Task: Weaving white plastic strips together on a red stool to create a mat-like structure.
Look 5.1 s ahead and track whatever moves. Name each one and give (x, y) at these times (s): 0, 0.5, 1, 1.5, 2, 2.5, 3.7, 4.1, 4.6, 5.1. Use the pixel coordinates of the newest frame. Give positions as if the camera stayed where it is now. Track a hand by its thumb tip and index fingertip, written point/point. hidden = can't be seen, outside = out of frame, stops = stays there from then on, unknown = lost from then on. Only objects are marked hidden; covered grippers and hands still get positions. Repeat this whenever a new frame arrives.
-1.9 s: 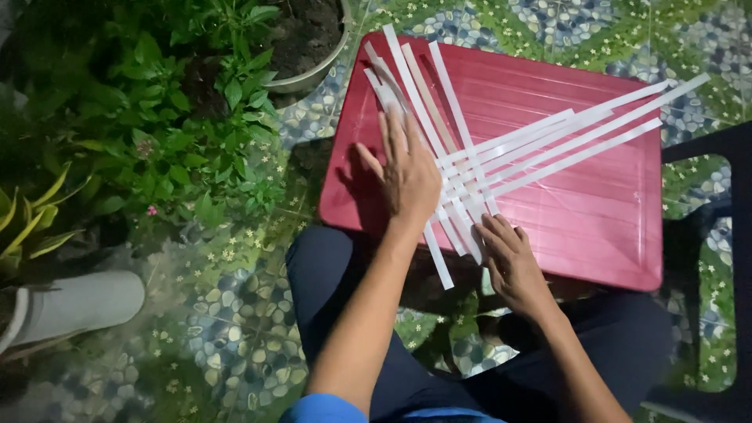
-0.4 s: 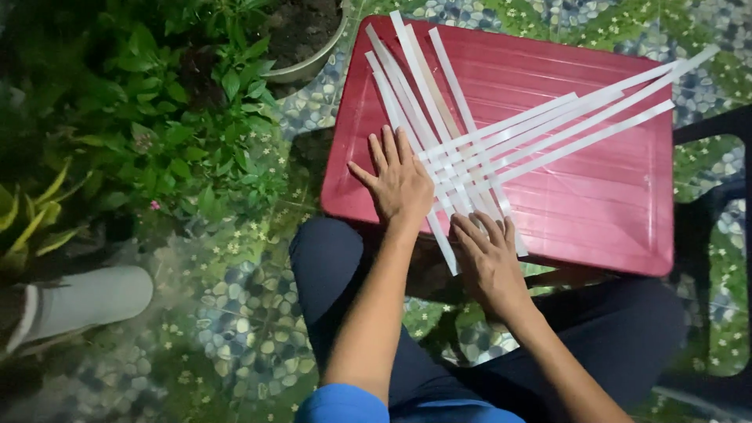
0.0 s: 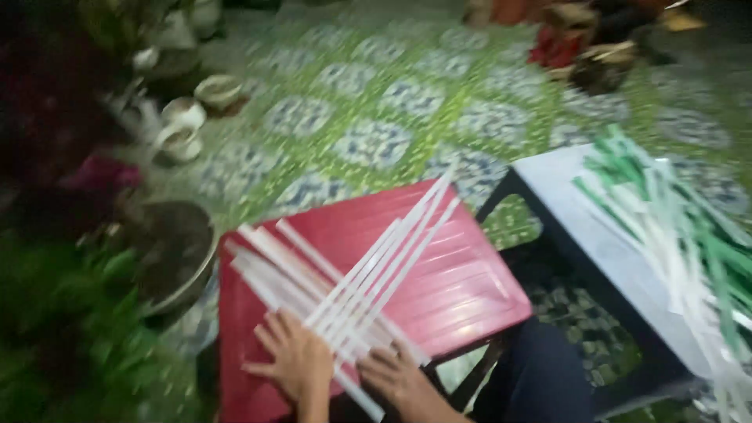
woven mat of white plastic strips: (343, 323) (343, 323) (343, 323) (343, 323) (343, 323) (407, 240) (410, 235) (401, 235) (405, 232) (396, 229)
left hand: (306, 337)/(281, 311) (293, 340)/(268, 321) (351, 253)/(326, 222) (365, 242)/(341, 214) (365, 244)/(342, 217) (359, 243)/(344, 217) (359, 244)/(343, 214) (351, 250)/(331, 221) (356, 251)/(342, 227) (354, 257)/(332, 232)
right hand: (375, 400)/(360, 375) (360, 395)/(353, 382) (408, 324)/(400, 316) (412, 324)/(406, 313) (416, 327)/(410, 315) (433, 308)/(426, 297) (397, 312)/(391, 295) (392, 298)/(390, 278) (383, 288)/(389, 271) (365, 258)/(382, 237)

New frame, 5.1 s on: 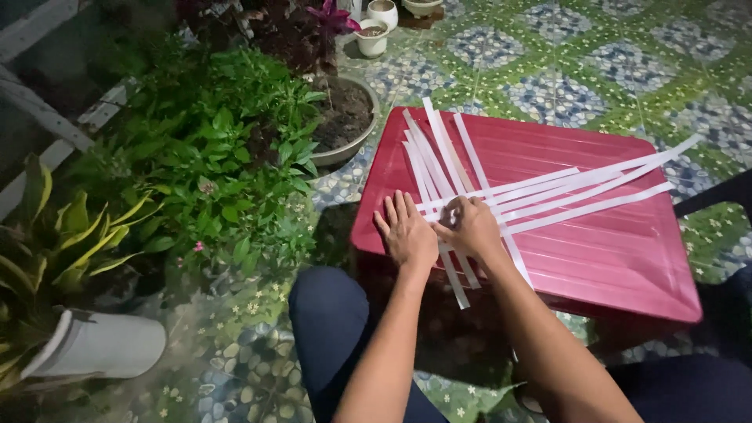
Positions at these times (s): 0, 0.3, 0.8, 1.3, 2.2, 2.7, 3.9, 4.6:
left hand: (423, 222)/(407, 196) (425, 213)/(413, 192) (428, 215)/(419, 193) (434, 211)/(418, 194) (424, 209)/(415, 188) stops
right hand: (432, 226)/(451, 211) (431, 227)/(441, 210) (446, 227)/(445, 210) (461, 239)/(452, 217) (458, 244)/(445, 212) (459, 243)/(444, 215) (449, 244)/(428, 204) (457, 245)/(442, 203)

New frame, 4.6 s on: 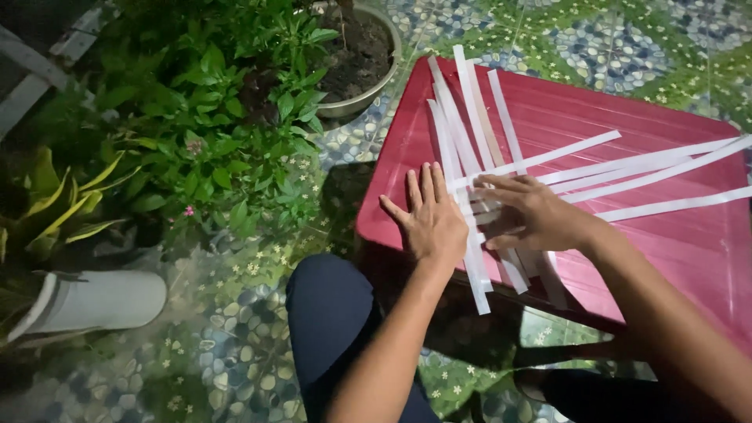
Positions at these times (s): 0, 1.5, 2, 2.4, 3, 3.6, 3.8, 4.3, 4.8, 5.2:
right hand: (485, 252)/(473, 197) (490, 253)/(472, 197) (491, 253)/(479, 177) (514, 239)/(486, 201) (512, 246)/(485, 201) (519, 254)/(491, 205) (520, 257)/(489, 202) (509, 261)/(487, 202) (502, 262)/(489, 199) (503, 252)/(483, 169)

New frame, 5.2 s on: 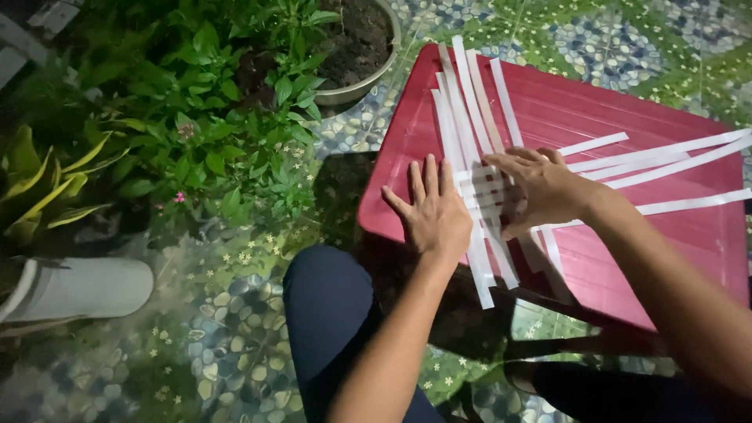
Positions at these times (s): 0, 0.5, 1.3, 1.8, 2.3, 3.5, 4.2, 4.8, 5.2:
left hand: (452, 195)/(446, 162) (451, 193)/(444, 162) (454, 192)/(442, 177) (450, 196)/(443, 184) (450, 200)/(446, 184) (441, 203)/(446, 183) stops
right hand: (504, 244)/(486, 160) (508, 239)/(483, 158) (507, 239)/(483, 167) (505, 238)/(484, 170) (506, 236)/(486, 168) (514, 241)/(493, 173) (520, 237)/(500, 164) (551, 232)/(531, 159) (543, 238)/(520, 165)

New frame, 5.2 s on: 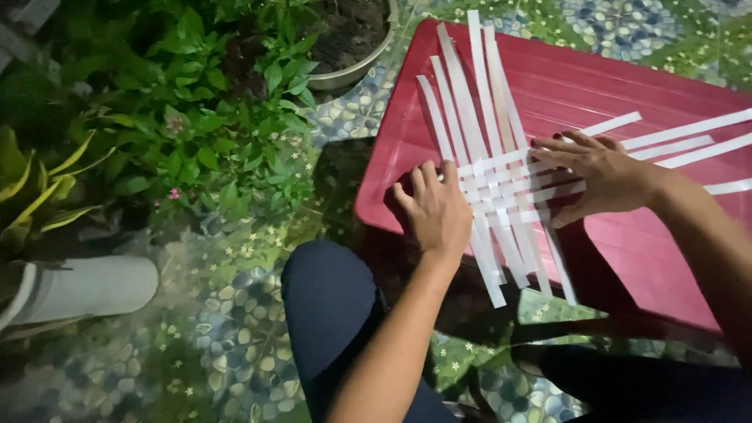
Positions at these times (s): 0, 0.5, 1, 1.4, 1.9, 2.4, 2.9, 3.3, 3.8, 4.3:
right hand: (554, 227)/(528, 150) (548, 229)/(524, 146) (545, 230)/(521, 142) (545, 230)/(514, 146) (547, 228)/(509, 155) (548, 230)/(522, 142) (543, 229)/(528, 148) (544, 229)/(534, 151) (543, 229)/(535, 155) (541, 226)/(535, 160)

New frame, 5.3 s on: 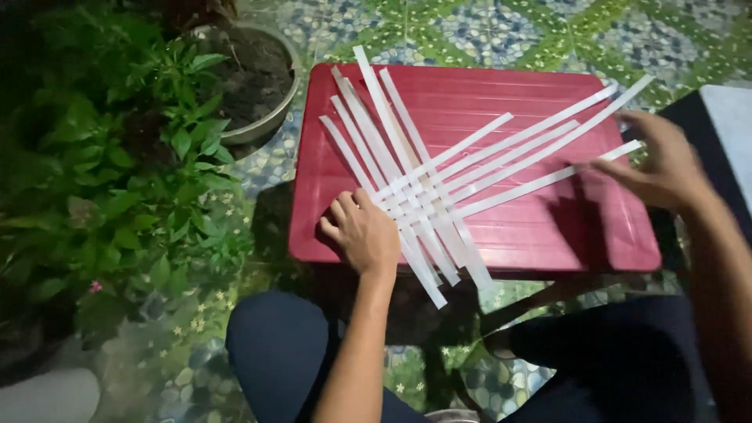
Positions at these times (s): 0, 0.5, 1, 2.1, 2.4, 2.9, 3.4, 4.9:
single white plastic strip: hidden hidden hidden hidden (705, 225) (613, 248) (569, 151) (515, 130)
left hand: (364, 209)/(363, 201) (334, 202)/(333, 187) (252, 268)/(260, 259) (269, 270)/(277, 260) (271, 272)/(278, 261) (350, 239)/(334, 210) (444, 202)/(413, 176) (421, 204)/(402, 175)

